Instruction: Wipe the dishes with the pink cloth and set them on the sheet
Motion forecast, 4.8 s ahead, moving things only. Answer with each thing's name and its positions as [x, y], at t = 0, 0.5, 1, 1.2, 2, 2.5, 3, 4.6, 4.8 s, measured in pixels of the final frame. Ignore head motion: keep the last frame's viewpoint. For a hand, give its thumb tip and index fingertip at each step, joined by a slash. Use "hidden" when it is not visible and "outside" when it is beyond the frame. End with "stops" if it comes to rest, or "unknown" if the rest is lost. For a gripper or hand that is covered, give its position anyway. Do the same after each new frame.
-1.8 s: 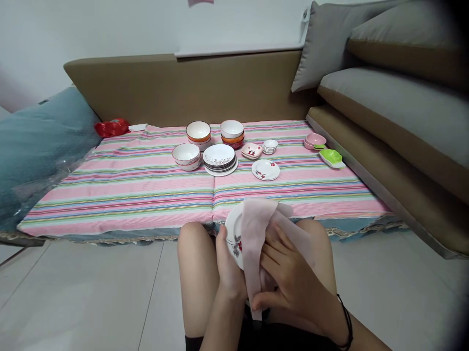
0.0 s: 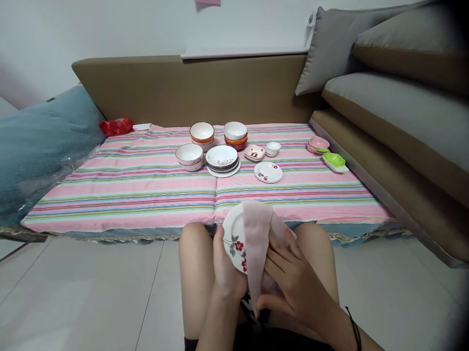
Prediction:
white plate with red flowers: [249, 239] [248, 237] [239, 235] [240, 236] [236, 237] [238, 236] [257, 243] [257, 260] [256, 257]
pink cloth: [262, 242] [257, 240] [247, 235] [247, 236] [245, 244] [268, 233] [258, 242] [245, 231] [253, 227]
left hand: [224, 225]/[244, 217] [223, 225]/[243, 217] [215, 223]/[223, 227] [217, 222]/[226, 223] [212, 223]/[226, 223] [206, 223]/[229, 212] [229, 226]/[243, 231] [238, 236]/[241, 227] [236, 231]/[255, 228]
right hand: [252, 306]/[247, 255] [240, 289]/[244, 242] [230, 287]/[229, 247] [233, 281]/[234, 240] [234, 337]/[232, 270] [265, 292]/[265, 251] [255, 278]/[245, 237] [240, 238]/[238, 226] [256, 217]/[256, 222]

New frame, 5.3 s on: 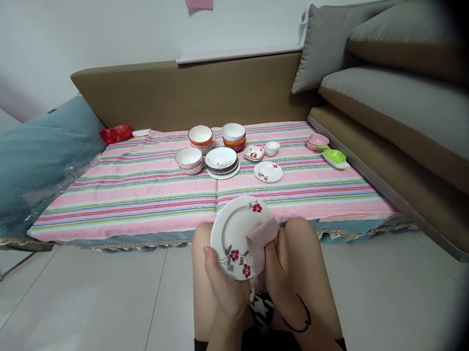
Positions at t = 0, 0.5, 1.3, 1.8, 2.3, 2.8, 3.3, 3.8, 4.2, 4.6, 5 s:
white plate with red flowers: [242, 238] [257, 257] [254, 223] [251, 231] [260, 249] [268, 246] [276, 227] [264, 239] [254, 230] [264, 256] [264, 293]
pink cloth: [263, 240] [272, 231] [275, 231] [280, 252] [274, 249] [284, 245] [292, 228] [282, 237] [279, 241] [283, 249] [283, 275]
left hand: [206, 240]/[235, 220] [229, 235]/[244, 240] [230, 220]/[227, 206] [276, 216]/[280, 222] [280, 205]/[287, 206] [284, 201]/[293, 210] [256, 201]/[261, 226] [241, 218]/[250, 246] [224, 221]/[240, 216] [243, 224]/[242, 257] [257, 236]/[248, 264]
right hand: [268, 236]/[262, 229] [275, 222]/[284, 236] [281, 221]/[280, 228] [273, 232]/[273, 233] [275, 239]/[270, 228] [288, 239]/[283, 233] [304, 225]/[299, 224] [288, 229]/[296, 242] [291, 227]/[282, 225] [289, 227]/[288, 240] [268, 246]/[277, 259]

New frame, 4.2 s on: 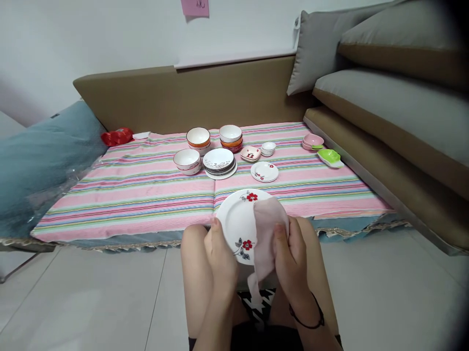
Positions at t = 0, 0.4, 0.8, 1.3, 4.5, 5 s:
white plate with red flowers: [245, 226] [254, 250] [253, 285] [249, 245] [246, 225] [264, 226]
pink cloth: [268, 237] [272, 244] [271, 268] [269, 246] [265, 228] [283, 230]
left hand: [216, 218]/[233, 214] [234, 221]/[233, 252] [247, 232]/[239, 259] [229, 214]/[229, 241] [216, 217]/[230, 215] unknown
right hand: [279, 223]/[272, 222] [278, 223]/[278, 236] [258, 241]/[267, 254] [274, 221]/[264, 217] [271, 216]/[265, 207] [284, 214]/[278, 210]

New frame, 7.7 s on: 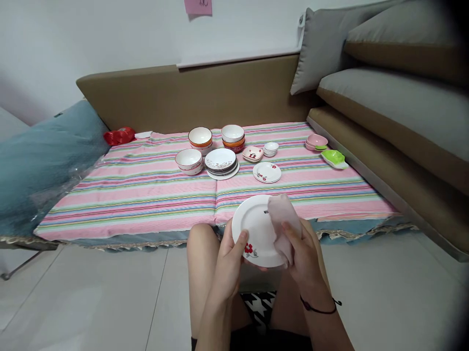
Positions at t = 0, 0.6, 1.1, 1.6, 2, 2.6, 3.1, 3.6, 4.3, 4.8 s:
white plate with red flowers: [261, 231] [258, 230] [255, 235] [254, 235] [243, 241] [243, 244] [238, 249] [253, 260] [254, 254] [252, 240]
pink cloth: [284, 225] [285, 231] [282, 229] [262, 227] [246, 248] [249, 254] [245, 259] [270, 281] [261, 258] [269, 256]
left hand: [248, 228]/[246, 213] [245, 230]/[242, 215] [243, 231]/[242, 218] [236, 226]/[238, 213] [218, 226]/[228, 221] [231, 229]/[231, 220] [222, 228]/[227, 224] [240, 234]/[249, 230] [226, 226]/[245, 228] [233, 224]/[242, 221]
right hand: [283, 222]/[275, 216] [274, 225]/[264, 224] [277, 225]/[274, 208] [252, 247]/[242, 222] [248, 252]/[241, 224] [241, 250]/[230, 225] [278, 231]/[271, 228] [282, 242]/[273, 230] [257, 230]/[259, 220] [273, 237]/[260, 229]

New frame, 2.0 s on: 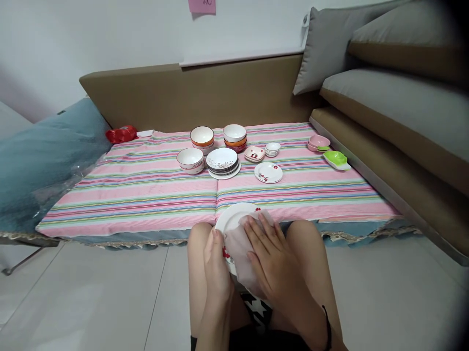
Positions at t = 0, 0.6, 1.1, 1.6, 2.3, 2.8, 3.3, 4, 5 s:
white plate with red flowers: [244, 241] [244, 244] [239, 249] [253, 260] [255, 255] [253, 240] [253, 238] [251, 242] [257, 250]
pink cloth: [247, 249] [250, 254] [246, 259] [271, 282] [262, 258] [270, 256] [278, 262] [274, 259] [276, 256]
left hand: [220, 226]/[229, 221] [232, 228]/[232, 220] [223, 228]/[228, 223] [241, 234]/[250, 230] [227, 225]/[246, 228] [234, 224]/[243, 221] [232, 223]/[240, 232] [231, 223]/[239, 226] [241, 227]/[245, 226]
right hand: [249, 252]/[242, 224] [242, 250]/[231, 225] [280, 231]/[272, 228] [284, 243]/[274, 230] [258, 230]/[261, 220] [274, 237]/[261, 230] [290, 231]/[265, 228] [281, 235]/[272, 221] [282, 232]/[273, 220]

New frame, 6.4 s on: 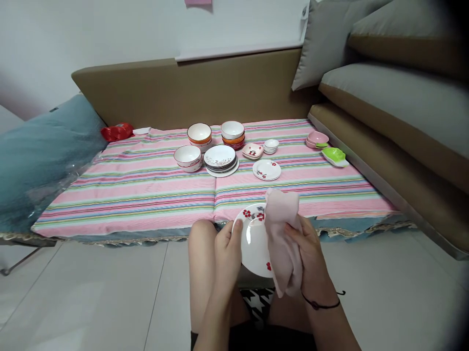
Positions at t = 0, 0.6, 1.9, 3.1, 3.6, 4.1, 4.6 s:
white plate with red flowers: [261, 240] [254, 249] [252, 227] [258, 230] [249, 234] [250, 227] [260, 229]
pink cloth: [283, 241] [279, 263] [267, 242] [273, 244] [269, 239] [267, 243] [280, 240]
left hand: [240, 220]/[247, 231] [234, 221]/[242, 225] [236, 222]/[241, 217] [237, 220]/[243, 227] [231, 219]/[241, 223] [231, 220]/[243, 217] [245, 224]/[253, 227]
right hand: [282, 223]/[281, 210] [270, 234]/[265, 223] [271, 223]/[264, 216] [279, 222]/[274, 217] [272, 221]/[270, 210] [271, 224]/[264, 216] [291, 219]/[286, 236]

